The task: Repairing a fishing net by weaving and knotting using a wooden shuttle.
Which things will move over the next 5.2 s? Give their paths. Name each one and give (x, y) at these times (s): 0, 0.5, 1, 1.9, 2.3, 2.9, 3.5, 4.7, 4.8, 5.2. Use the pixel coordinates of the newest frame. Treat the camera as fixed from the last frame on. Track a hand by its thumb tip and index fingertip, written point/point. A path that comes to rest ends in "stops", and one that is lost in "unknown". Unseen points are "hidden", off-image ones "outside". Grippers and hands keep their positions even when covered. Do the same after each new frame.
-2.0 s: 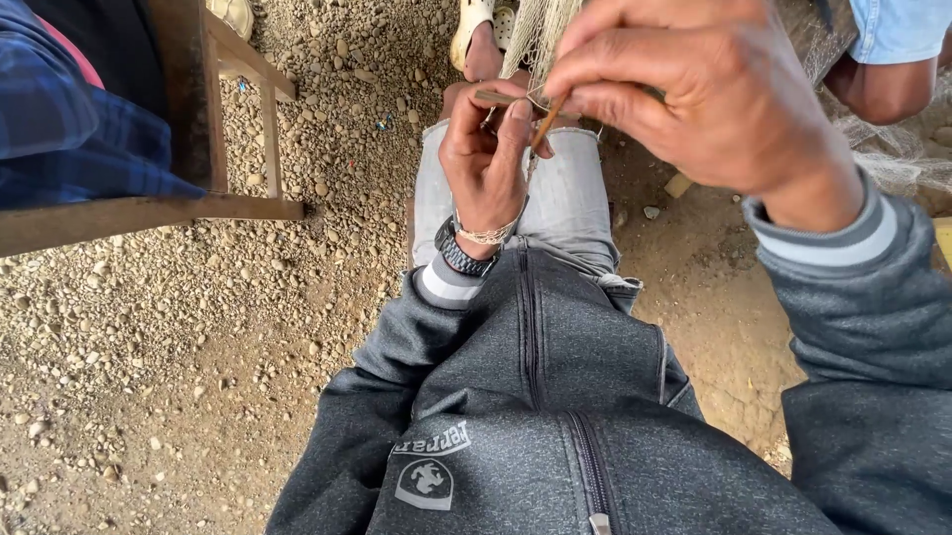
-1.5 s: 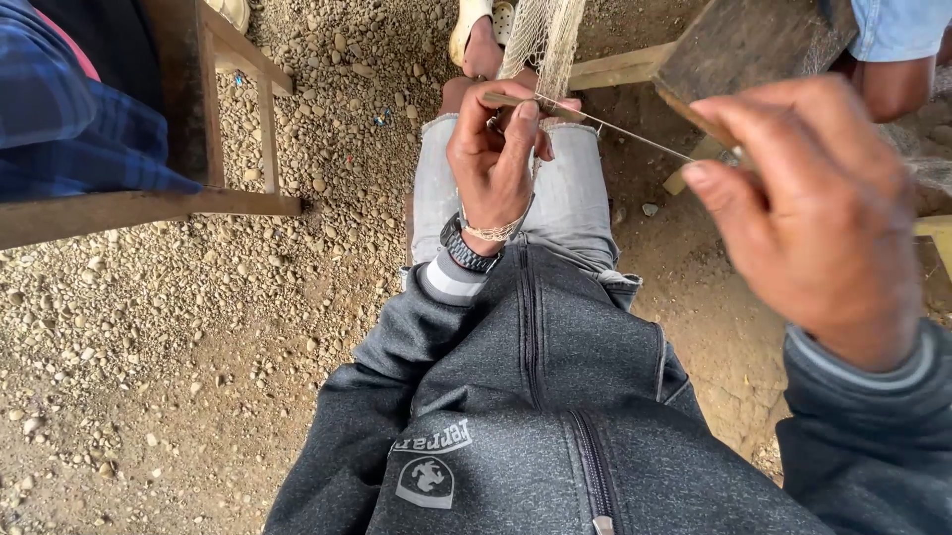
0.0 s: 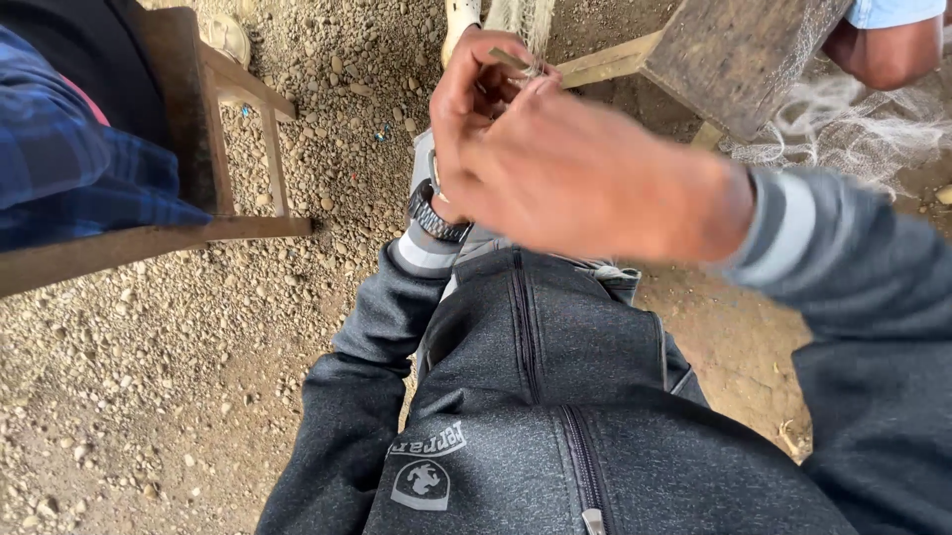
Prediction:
wooden netting shuttle: hidden hidden (602, 14) (592, 209) (621, 216) (657, 186) (592, 66) (595, 79) stops
flat wooden mesh gauge stick: (521, 67) (505, 39) (500, 49) (528, 91) (537, 105) (565, 106) (543, 114) (553, 122) stops
cream fishing net: (521, 24) (519, 12) (510, 21) (537, 45) (548, 53) (571, 37) (528, 45) (537, 51) stops
left hand: (504, 93)/(525, 70) (513, 43)/(500, 42) (469, 43)/(483, 52) (505, 86)/(518, 84) (519, 101)/(532, 90) (552, 107)/(558, 113) (533, 124)/(546, 115) (541, 132)/(555, 127) stops

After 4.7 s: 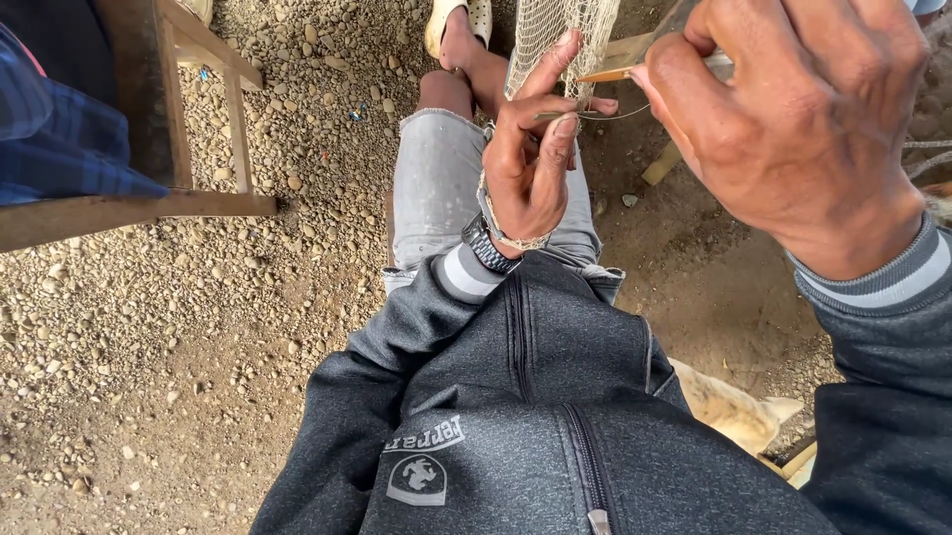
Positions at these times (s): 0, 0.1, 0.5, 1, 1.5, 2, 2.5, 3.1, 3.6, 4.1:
wooden netting shuttle: (625, 73) (625, 70) (623, 70) (575, 66) (554, 186) (883, 96) (639, 107) (482, 223) (313, 347) (318, 376)
flat wooden mesh gauge stick: (574, 114) (573, 111) (575, 108) (561, 97) (552, 98) (542, 98) (533, 94) (522, 81) (542, 102) (520, 125)
cream fishing net: (565, 36) (566, 34) (564, 37) (553, 30) (564, 23) (562, 29) (561, 32) (561, 28) (563, 34) (535, 43)
left hand: (562, 124)/(575, 119) (562, 120)/(574, 118) (565, 118)/(577, 113) (543, 96)/(547, 100) (533, 104)/(529, 94) (527, 89)/(534, 102) (523, 98)/(527, 102) (527, 97)/(531, 91) (526, 94)/(533, 100) (509, 126)/(518, 125)
right hand: (683, 17)/(711, 92) (689, 13)/(714, 91) (689, 15)/(707, 88) (593, 44)/(583, 30) (466, 174)/(491, 179) (902, 95)/(871, 97) (577, 108)/(584, 117) (542, 163)/(525, 122) (314, 378)/(314, 298) (285, 399)/(296, 389)

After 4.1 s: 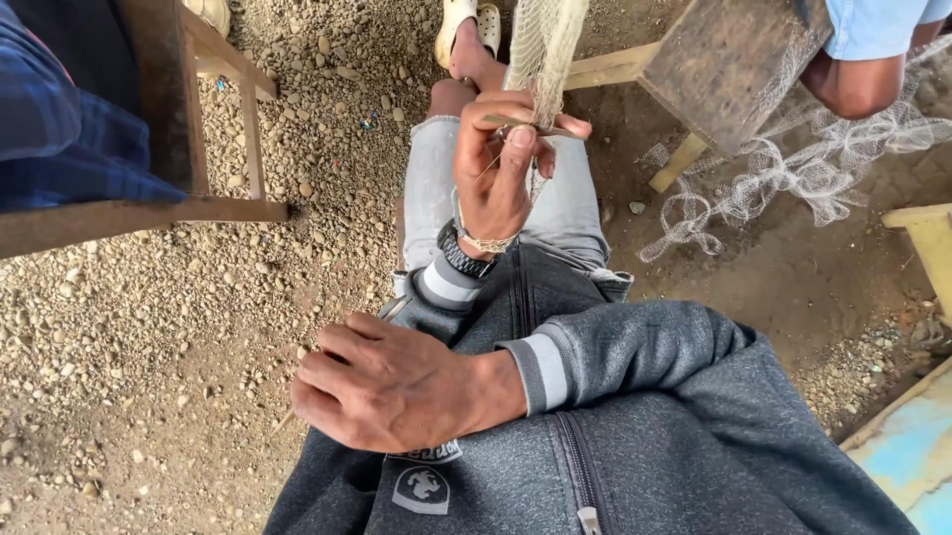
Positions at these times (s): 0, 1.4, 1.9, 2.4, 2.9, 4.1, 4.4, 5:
wooden netting shuttle: (335, 369) (531, 57) (538, 61) (546, 69) (556, 78) (562, 182) (563, 203) (515, 361)
flat wooden mesh gauge stick: (533, 126) (512, 103) (514, 104) (513, 102) (509, 94) (515, 87) (512, 86) (504, 150)
cream fishing net: (547, 48) (513, 42) (515, 45) (514, 44) (529, 35) (522, 34) (529, 36) (520, 80)
left hand: (522, 128)/(530, 127) (496, 91)/(501, 103) (498, 92)/(499, 111) (500, 94)/(502, 108) (514, 93)/(509, 103) (500, 76)/(503, 84) (505, 80)/(505, 91) (490, 154)/(499, 146)
right hand: (304, 390)/(313, 382) (561, 27)/(563, 22) (573, 28)/(559, 25) unknown

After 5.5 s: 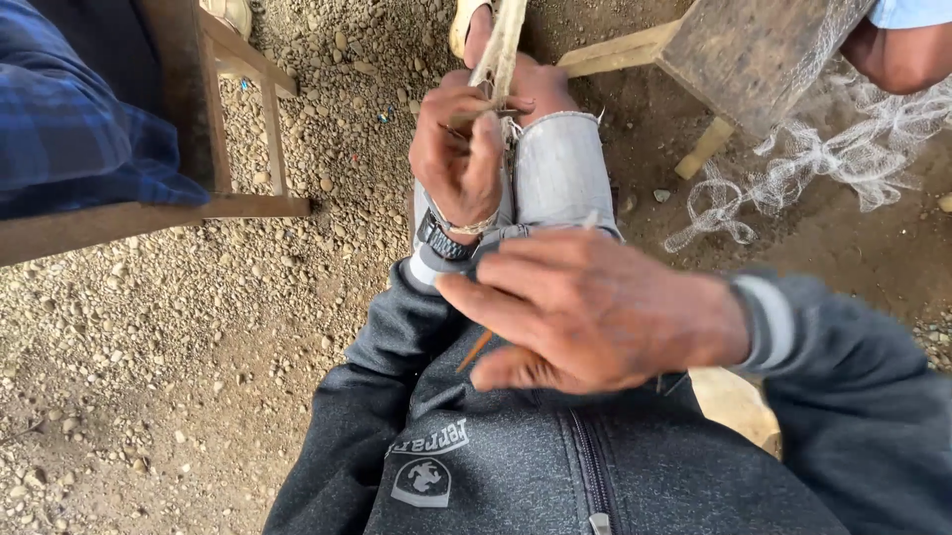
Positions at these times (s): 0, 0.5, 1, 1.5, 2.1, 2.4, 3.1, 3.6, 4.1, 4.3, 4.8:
wooden netting shuttle: (479, 346) (535, 50) (526, 75) (525, 76) (530, 72) (529, 77) (480, 95) (665, 72) (539, 306) (565, 338) (545, 239)
flat wooden mesh gauge stick: (491, 104) (498, 113) (499, 116) (500, 117) (501, 114) (500, 114) (476, 109) (509, 99) (528, 135) (528, 162) (503, 109)
cream fishing net: (503, 45) (510, 49) (510, 49) (510, 52) (512, 49) (511, 49) (508, 34) (527, 39) (538, 60) (546, 78) (521, 51)
left hand: (481, 109)/(485, 111) (485, 104)/(484, 119) (486, 109)/(485, 118) (486, 107)/(486, 120) (488, 108)/(488, 122) (485, 104)/(488, 117) (488, 106)/(486, 109) (498, 91)/(502, 95) (517, 144)/(529, 139) (528, 169)/(537, 157) (491, 115)/(497, 120)
right hand: (480, 381)/(448, 280) (550, 40)/(533, 45) (554, 35)/(550, 65) (551, 40)/(552, 68) (560, 32)/(552, 65) (534, 62)/(549, 73) (494, 103)/(481, 67) (643, 100)/(650, 56) (542, 274)/(522, 254) (557, 302)/(524, 284) (469, 278)/(453, 236)

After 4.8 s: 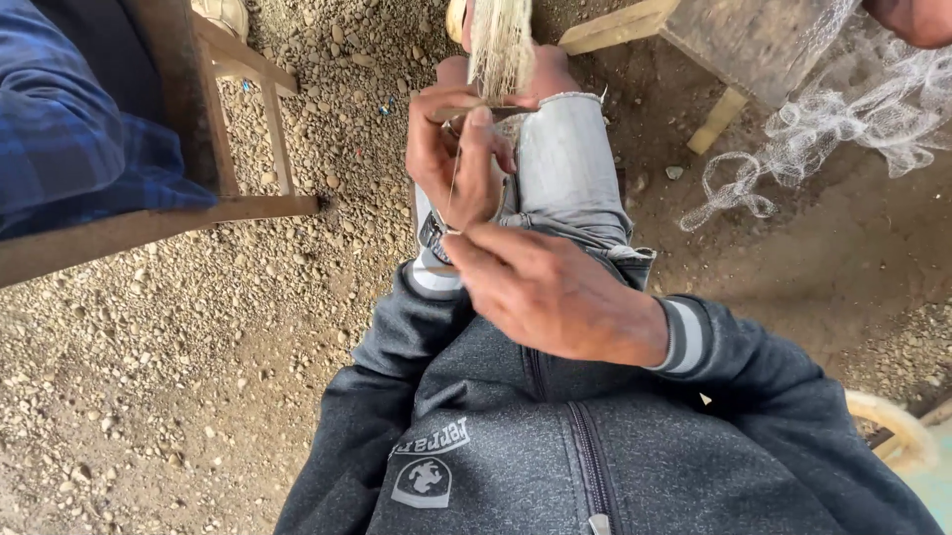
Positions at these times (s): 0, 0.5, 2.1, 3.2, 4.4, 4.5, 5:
wooden netting shuttle: (539, 235) (508, 118) (461, 34) (441, 12) (548, 107) (543, 93) (639, 106)
flat wooden mesh gauge stick: (488, 106) (482, 88) (461, 62) (469, 55) (473, 82) (476, 83) (484, 94)
cream fishing net: (501, 45) (495, 39) (497, 6) (493, 34) stops
left hand: (475, 113)/(483, 117) (465, 86)/(470, 89) (467, 68)/(469, 70) (449, 64)/(462, 56) (459, 83)/(469, 83) (461, 84)/(469, 86) (474, 92)/(475, 90)
right hand: (464, 279)/(445, 238) (522, 151)/(520, 146) (483, 74)/(518, 117) outside/(445, 23) (537, 124)/(517, 107) (530, 101)/(519, 89) (610, 133)/(605, 103)

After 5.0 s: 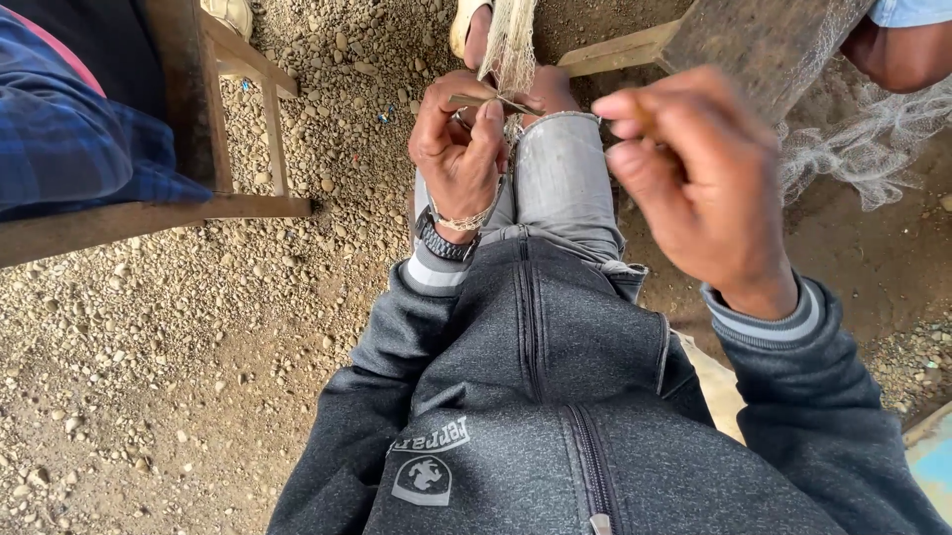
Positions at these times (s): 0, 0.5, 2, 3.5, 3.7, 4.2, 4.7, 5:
wooden netting shuttle: (649, 122) (536, 254) (585, 286) outside (626, 38) (657, 118) (648, 80) (623, 66)
flat wooden mesh gauge stick: (497, 103) (508, 122) (529, 97) (521, 25) (518, 32) (578, 83) (591, 100) (584, 100)
cream fishing net: (512, 42) (527, 56) (535, 34) outside (532, 4) (579, 28) (594, 24) (561, 24)
left hand: (487, 100)/(489, 98) (501, 120)/(503, 115) (518, 104)/(528, 93) (512, 34)/(515, 40) (503, 25)/(504, 42) (564, 79)/(568, 90) (582, 107)/(581, 120) (574, 111)/(583, 118)
right hand: (621, 145)/(616, 117) (531, 261)/(523, 223) (577, 245)/(563, 218) (636, 14)/(660, 17) (628, 36)/(651, 60) (644, 134)/(663, 98) (705, 25)/(733, 83) (682, 21)/(698, 72)

